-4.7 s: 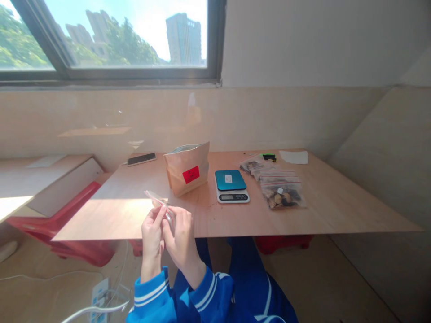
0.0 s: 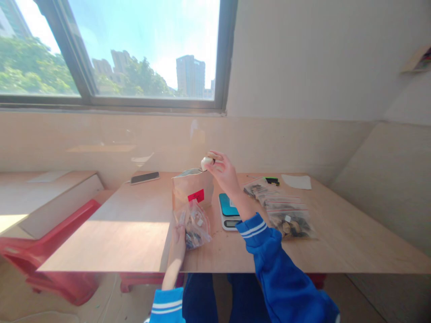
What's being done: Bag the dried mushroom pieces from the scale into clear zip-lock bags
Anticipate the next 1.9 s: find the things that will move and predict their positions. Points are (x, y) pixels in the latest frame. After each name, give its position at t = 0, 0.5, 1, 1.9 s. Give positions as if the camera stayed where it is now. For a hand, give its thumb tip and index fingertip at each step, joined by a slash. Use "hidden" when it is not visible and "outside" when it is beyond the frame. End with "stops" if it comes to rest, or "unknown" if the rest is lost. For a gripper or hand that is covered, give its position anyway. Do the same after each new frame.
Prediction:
dried mushroom pieces: (207, 162) (196, 171) (193, 170) (203, 196)
right hand: (206, 165)/(209, 154) (195, 175)/(192, 169) (205, 173)/(199, 168) (208, 197)/(201, 199)

